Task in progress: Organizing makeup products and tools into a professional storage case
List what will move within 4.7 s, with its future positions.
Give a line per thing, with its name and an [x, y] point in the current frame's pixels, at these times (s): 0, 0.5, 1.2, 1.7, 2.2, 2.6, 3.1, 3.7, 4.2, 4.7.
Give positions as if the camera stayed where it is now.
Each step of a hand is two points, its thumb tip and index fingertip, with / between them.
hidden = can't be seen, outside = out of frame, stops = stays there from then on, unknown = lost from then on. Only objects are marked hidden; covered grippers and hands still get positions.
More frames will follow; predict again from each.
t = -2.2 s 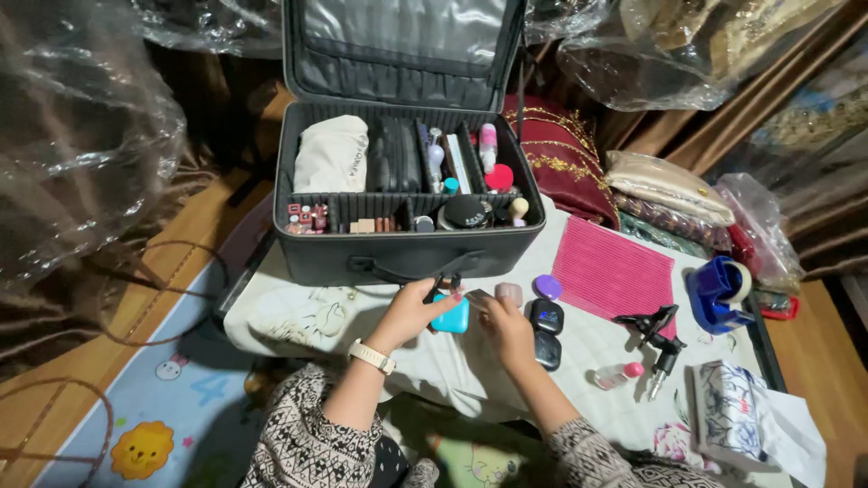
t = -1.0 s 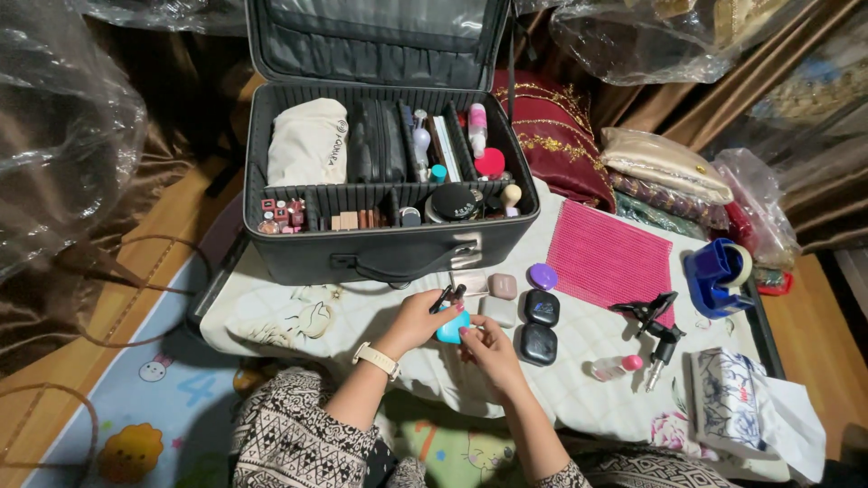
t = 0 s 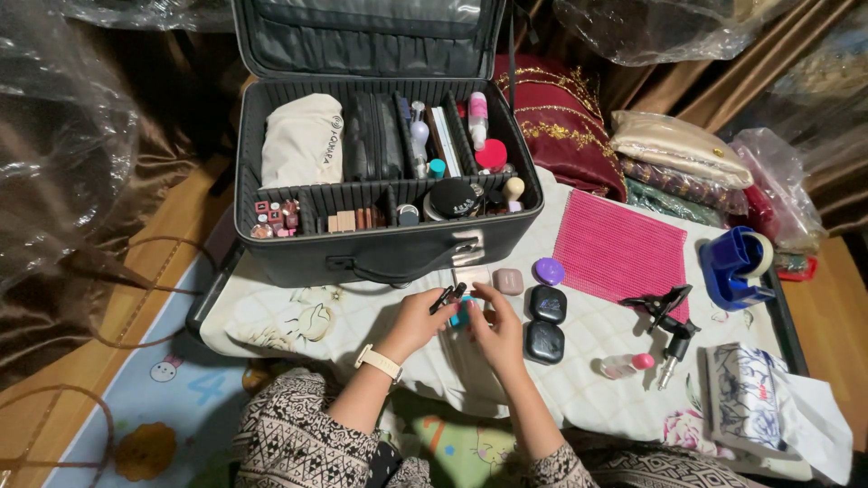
bunch of slim black-capped makeup tubes: [448, 297] [439, 293] [437, 276] [424, 285] stops
beige square compact: [332, 222] [332, 222] [332, 222] [332, 222] hidden hidden hidden hidden hidden [331, 192]
left hand: [453, 308]/[453, 304] [450, 304]/[438, 301] [433, 300]/[432, 274] [407, 246]/[420, 236] [324, 198]/[331, 176] [312, 209]/[318, 185] [315, 207]/[322, 180] [319, 205]/[326, 181] [321, 202]/[326, 184] [310, 190]/[313, 167]
right hand: [471, 303]/[474, 284] [450, 289]/[453, 284] [454, 289]/[453, 279] [446, 243]/[444, 232] [378, 189]/[369, 176] [350, 184]/[341, 176] [343, 212]/[347, 210] [331, 208]/[337, 210] [327, 204]/[336, 211] [350, 188]/[347, 187]

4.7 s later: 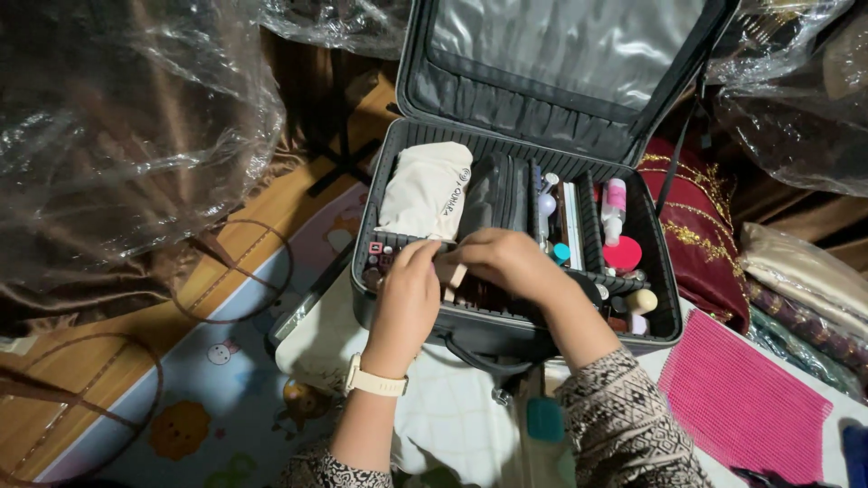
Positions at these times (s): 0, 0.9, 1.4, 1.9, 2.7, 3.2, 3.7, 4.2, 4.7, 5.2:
beige square compact: [449, 271] [490, 326] [494, 423] [459, 407] [453, 386] stops
left hand: [432, 267]/[441, 243] [474, 322]/[473, 283] [487, 403]/[494, 382] [433, 395]/[442, 391] [431, 377]/[426, 382] [428, 310]/[447, 285] [408, 281]/[427, 272] [414, 279]/[429, 271] [410, 279]/[429, 271] [409, 280]/[424, 264]
right hand: [468, 269]/[465, 268] [532, 335]/[528, 285] [523, 409]/[508, 398] [479, 427]/[477, 403] [468, 426]/[468, 399] [512, 344]/[502, 331] [454, 281]/[443, 281] [450, 265]/[450, 275] [440, 273]/[446, 280] [445, 276]/[440, 273]

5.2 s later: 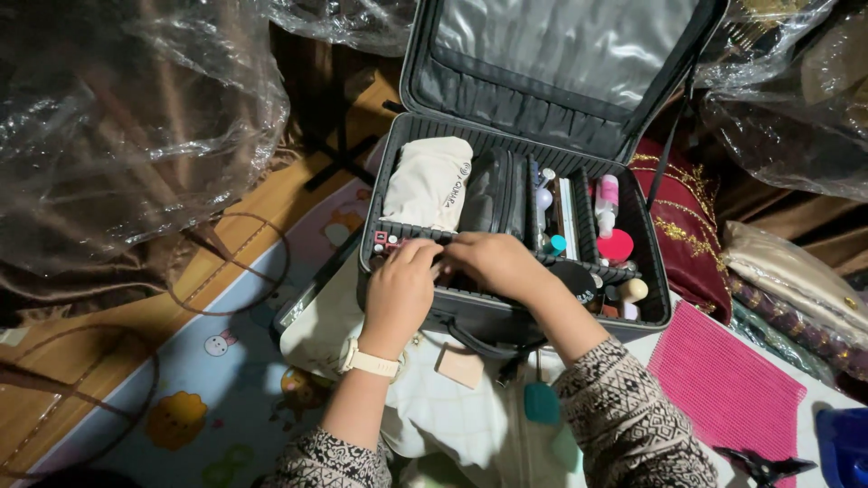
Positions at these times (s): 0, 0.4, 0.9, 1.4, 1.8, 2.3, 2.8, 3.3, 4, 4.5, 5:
beige square compact: hidden [485, 267] [488, 373] [465, 374] [461, 366] [462, 366] [463, 366] [463, 366] [463, 366] [463, 366] hidden
beige square compact: [441, 275] [441, 275] [441, 275] [441, 275] [441, 275] [441, 275] hidden hidden [449, 274] [496, 303] [489, 368]
left hand: [426, 265]/[441, 251] [418, 271]/[444, 255] [436, 302]/[456, 290] [424, 373]/[425, 386] [433, 375]/[433, 377] [458, 362]/[479, 342] [424, 269]/[444, 255] [426, 265]/[443, 254] [420, 264]/[441, 238] [458, 292]/[480, 284] [469, 357]/[460, 366]
right hand: [459, 263]/[454, 260] [504, 273]/[500, 256] [498, 399]/[506, 378] [473, 398]/[479, 381] [463, 390]/[470, 376] [497, 375]/[497, 355] [477, 279]/[471, 272] [460, 269]/[456, 267] [470, 267]/[467, 267] [522, 315]/[512, 307] [512, 381]/[507, 373]

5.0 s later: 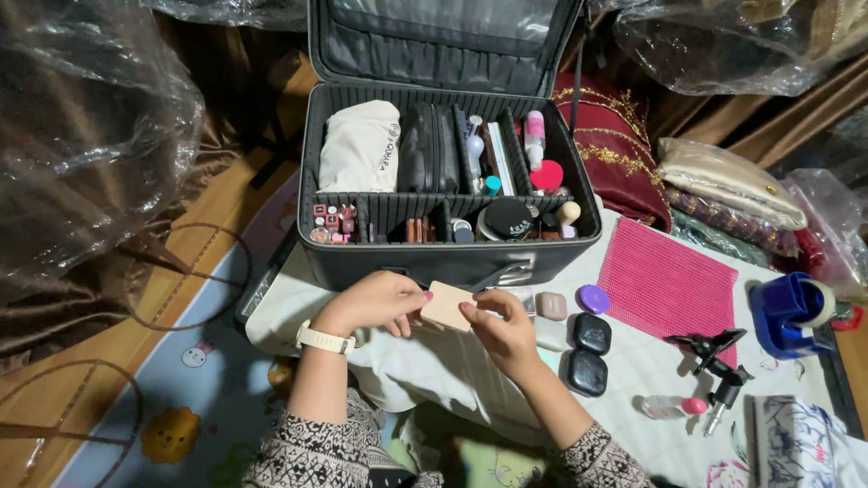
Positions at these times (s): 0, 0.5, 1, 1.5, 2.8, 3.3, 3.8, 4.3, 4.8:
beige square compact: [448, 306] [440, 318] [428, 317] [426, 317] [433, 318] [439, 319] [441, 321] [441, 319] [434, 312]
left hand: [424, 298]/[420, 311] [420, 311]/[418, 322] [409, 312]/[408, 323] [407, 311]/[405, 314] [413, 317]/[407, 331] [423, 319]/[414, 334] [427, 331]/[414, 326] [432, 329]/[415, 320] [433, 328]/[414, 326]
right hand: [470, 313]/[463, 306] [446, 344]/[453, 310] [435, 336]/[442, 307] [433, 337]/[441, 308] [434, 342]/[449, 312] [442, 342]/[451, 298] [443, 346]/[452, 301] [443, 344]/[458, 320] [450, 353]/[449, 309]

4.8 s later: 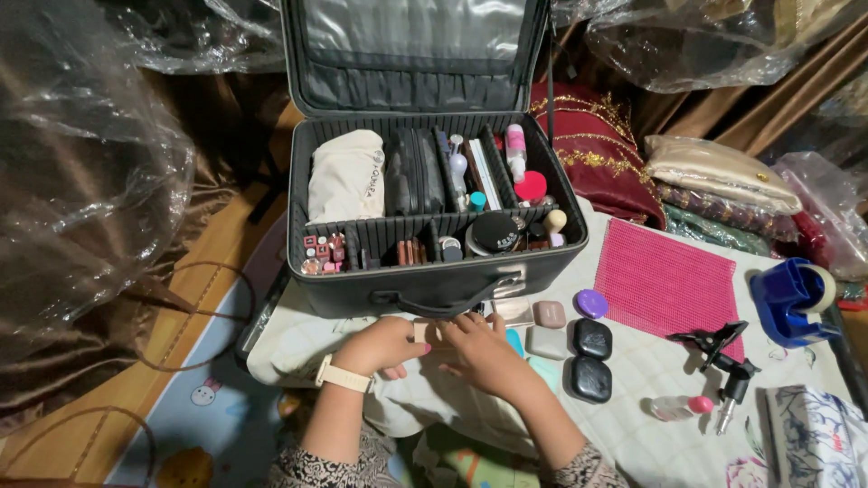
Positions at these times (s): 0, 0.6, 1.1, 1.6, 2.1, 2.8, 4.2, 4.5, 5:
mint green square case: hidden hidden hidden hidden hidden hidden [496, 358] [474, 365] [465, 362]
left hand: [427, 349]/[410, 347] [387, 264]/[394, 237] [363, 269]/[370, 237] [363, 267]/[370, 238] [364, 264]/[372, 241] [353, 262]/[360, 237] [467, 318]/[483, 307] [464, 314]/[482, 305] [460, 313]/[478, 303]
right hand: [445, 373]/[441, 329] [430, 265]/[416, 259] [391, 266]/[380, 264] [394, 266]/[375, 264] [390, 264]/[381, 260] [367, 265]/[369, 255] [513, 350]/[510, 331] [486, 360]/[490, 344] [475, 355]/[483, 343]

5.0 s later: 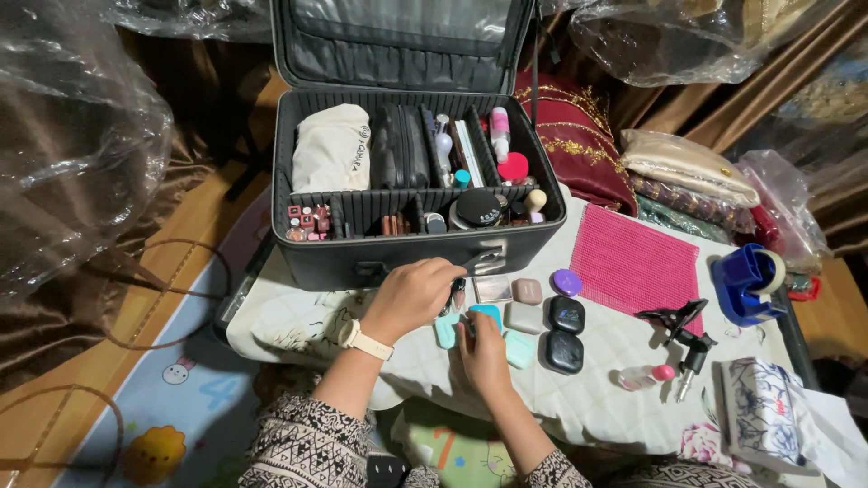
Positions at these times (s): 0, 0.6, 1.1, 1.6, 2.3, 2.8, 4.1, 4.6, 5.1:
orange-red makeup palette: [385, 225] [385, 225] [385, 225] hidden hidden hidden [460, 266] [454, 305] [458, 274]
left hand: [445, 279]/[463, 269] [431, 261]/[449, 253] [354, 227]/[366, 209] [348, 225]/[361, 213] [349, 222]/[362, 212] [350, 224]/[364, 214] [359, 226]/[376, 202] [430, 300]/[436, 305] [435, 292]/[435, 284]
right hand: [457, 326]/[465, 314] [483, 295]/[484, 281] [434, 224]/[425, 212] [386, 229]/[379, 227] [363, 221]/[376, 232] [364, 221]/[374, 228] [470, 285]/[478, 267] [459, 328]/[461, 328] [475, 305]/[483, 279]

